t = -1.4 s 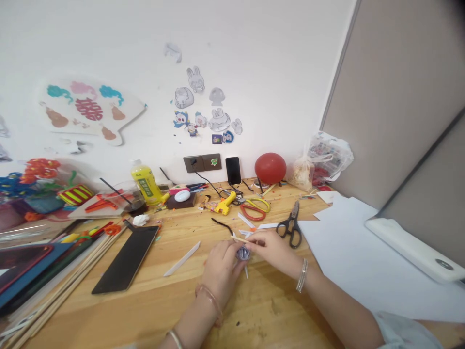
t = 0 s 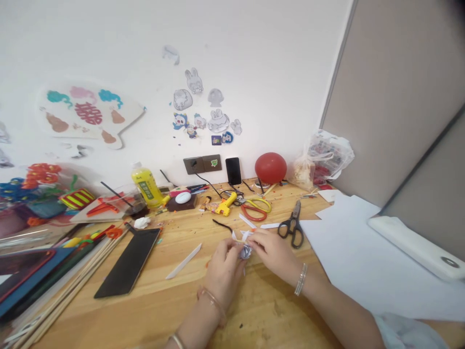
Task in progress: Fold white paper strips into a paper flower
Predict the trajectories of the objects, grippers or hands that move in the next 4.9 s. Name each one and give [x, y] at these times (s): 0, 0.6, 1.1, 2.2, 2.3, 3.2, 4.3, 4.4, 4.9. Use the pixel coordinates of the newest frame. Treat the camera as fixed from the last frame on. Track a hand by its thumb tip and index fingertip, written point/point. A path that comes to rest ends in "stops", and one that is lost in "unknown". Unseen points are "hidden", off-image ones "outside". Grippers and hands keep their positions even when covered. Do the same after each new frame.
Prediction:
white paper flower: [246, 251] [247, 259] [248, 258] [247, 248] [247, 248] [244, 237] [245, 251] [244, 252] [245, 254]
short thin wooden stick: [240, 242] [245, 246] [246, 246] [244, 238] [245, 237] [249, 227] [243, 241] [242, 242] [243, 246]
left hand: [244, 258]/[245, 248] [247, 246]/[247, 251] [247, 248]/[249, 249] [239, 231]/[239, 226] [238, 229]/[240, 231] [241, 245]/[224, 228] [246, 257]/[240, 237] [242, 247]/[239, 239] [238, 242]/[239, 245]
right hand: [251, 242]/[247, 249] [248, 245]/[246, 249] [251, 245]/[249, 249] [251, 237]/[248, 241] [251, 236]/[247, 239] [253, 233]/[245, 231] [247, 243]/[244, 249] [247, 244]/[243, 249] [249, 245]/[249, 248]

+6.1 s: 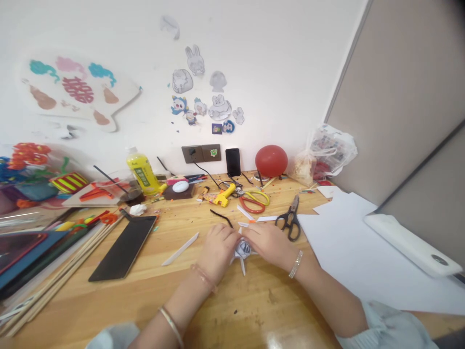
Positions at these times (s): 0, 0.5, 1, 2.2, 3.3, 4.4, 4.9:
white paper flower: [243, 249] [244, 249] [245, 242] [241, 251] [239, 250] [241, 238] [239, 248]
short thin wooden stick: [240, 233] [240, 233] [247, 225] [239, 238] [240, 238] [242, 226] [240, 239]
black pipe cleaner: [228, 220] [228, 220] [228, 222] [202, 236] stops
left hand: [242, 241]/[244, 240] [240, 239]/[242, 240] [238, 241]/[236, 214] [238, 239]/[241, 242] [238, 238]/[242, 242] [245, 248]/[230, 213] [245, 259]/[230, 215]
right hand: [245, 239]/[245, 240] [245, 239]/[242, 239] [255, 222]/[247, 220] [243, 240]/[240, 242] [244, 238]/[247, 243] [248, 228]/[242, 230] [245, 241]/[237, 239]

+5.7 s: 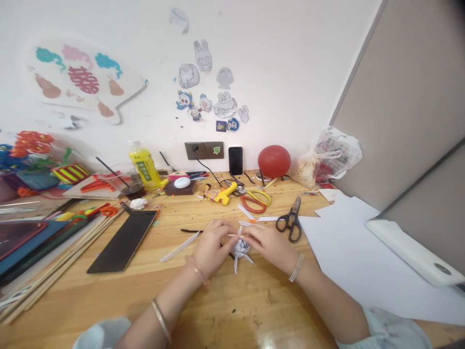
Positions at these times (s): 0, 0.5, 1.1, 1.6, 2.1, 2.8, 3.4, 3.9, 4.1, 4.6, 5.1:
white paper flower: [241, 247] [244, 253] [243, 253] [245, 252] [244, 254] [245, 250] [247, 228] [243, 232] [243, 228] [241, 222] [244, 228]
short thin wooden stick: [236, 236] [238, 241] [240, 241] [239, 243] [242, 244] [242, 239] [247, 218] [246, 223] [255, 211] [256, 220] [237, 221]
left hand: [238, 236]/[240, 239] [241, 241]/[241, 243] [239, 242]/[242, 246] [241, 243]/[242, 240] [249, 271]/[246, 236] [246, 264]/[245, 228] [241, 228]/[242, 222] [238, 228]/[237, 222] [237, 228]/[237, 220] [239, 232]/[235, 215] [241, 232]/[235, 230]
right hand: [244, 238]/[240, 238] [243, 237]/[247, 242] [244, 240]/[245, 245] [245, 243]/[245, 245] [246, 245]/[248, 249] [248, 240]/[248, 241] [256, 223]/[252, 225] [251, 227]/[249, 232] [259, 217]/[253, 216] [250, 225]/[247, 224] [255, 224]/[246, 218]

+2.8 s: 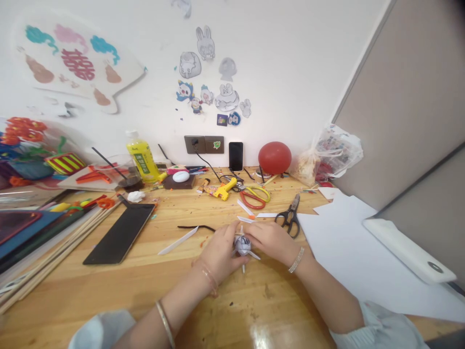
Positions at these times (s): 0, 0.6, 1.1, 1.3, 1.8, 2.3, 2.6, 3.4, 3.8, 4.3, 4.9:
white paper flower: [243, 245] [246, 224] [242, 227] [242, 223] [240, 217] [243, 223] [244, 225] [247, 230] stops
short thin wooden stick: [240, 234] [246, 213] [245, 218] [254, 206] [256, 215] [236, 216] [239, 217] [245, 219] stops
left hand: [244, 259]/[243, 223] [240, 223]/[241, 217] [237, 223]/[236, 217] [236, 223]/[236, 215] [238, 227]/[234, 210] [240, 227]/[233, 225] [241, 231]/[233, 229] stops
right hand: [246, 235]/[246, 236] [255, 218]/[250, 220] [250, 222]/[248, 227] [258, 213]/[253, 212] [249, 221]/[246, 219] [254, 220]/[245, 213] [252, 221]/[245, 218] [254, 225]/[249, 224] [253, 223]/[249, 225] [255, 227]/[249, 225] [256, 227]/[250, 226]

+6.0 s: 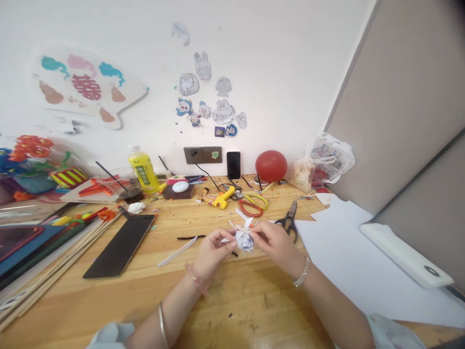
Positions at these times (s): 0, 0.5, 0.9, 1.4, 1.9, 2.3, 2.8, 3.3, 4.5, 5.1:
white paper flower: [245, 240] [236, 228] [242, 233] [238, 235] [241, 235] [241, 237] [239, 236] [241, 237] stops
short thin wooden stick: [245, 229] [265, 209] [254, 221] [245, 229] [254, 234] [257, 237] [246, 229] stops
left hand: [240, 242]/[233, 242] [231, 234]/[223, 238] [232, 232]/[232, 225] [236, 234]/[237, 220] [238, 236]/[237, 220] [238, 236]/[238, 221] [237, 236]/[236, 223] [237, 236]/[237, 224] [237, 236]/[237, 224] [239, 236]/[242, 225]
right hand: [251, 233]/[251, 240] [263, 217]/[256, 216] [251, 227]/[245, 228] [248, 235]/[241, 225] [251, 231]/[243, 223] [252, 233]/[248, 235] [251, 232]/[246, 235] [249, 232]/[245, 234] stops

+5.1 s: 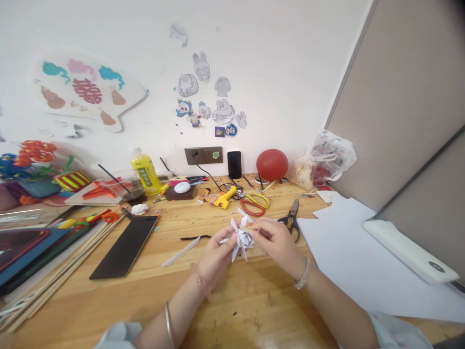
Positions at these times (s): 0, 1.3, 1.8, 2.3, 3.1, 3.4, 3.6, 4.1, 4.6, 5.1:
white paper flower: [244, 238] [242, 246] [242, 248] [242, 249] [240, 227] [238, 230] stops
short thin wooden stick: [248, 229] [249, 241] [245, 241] [246, 242] [253, 225] [252, 226] [250, 230] [248, 236] stops
left hand: [241, 236]/[244, 225] [244, 237]/[247, 231] [245, 238]/[247, 238] [244, 237]/[247, 241] [235, 234]/[229, 230] [243, 241]/[226, 215] [244, 241]/[226, 214] [245, 241]/[231, 217] stops
right hand: [250, 229]/[249, 236] [248, 242]/[251, 248] [248, 243]/[249, 246] [247, 243]/[251, 249] [258, 226]/[252, 227] [254, 228]/[248, 228] [254, 232]/[246, 230] [248, 236]/[243, 237] [247, 235]/[243, 233] [247, 237]/[244, 241]

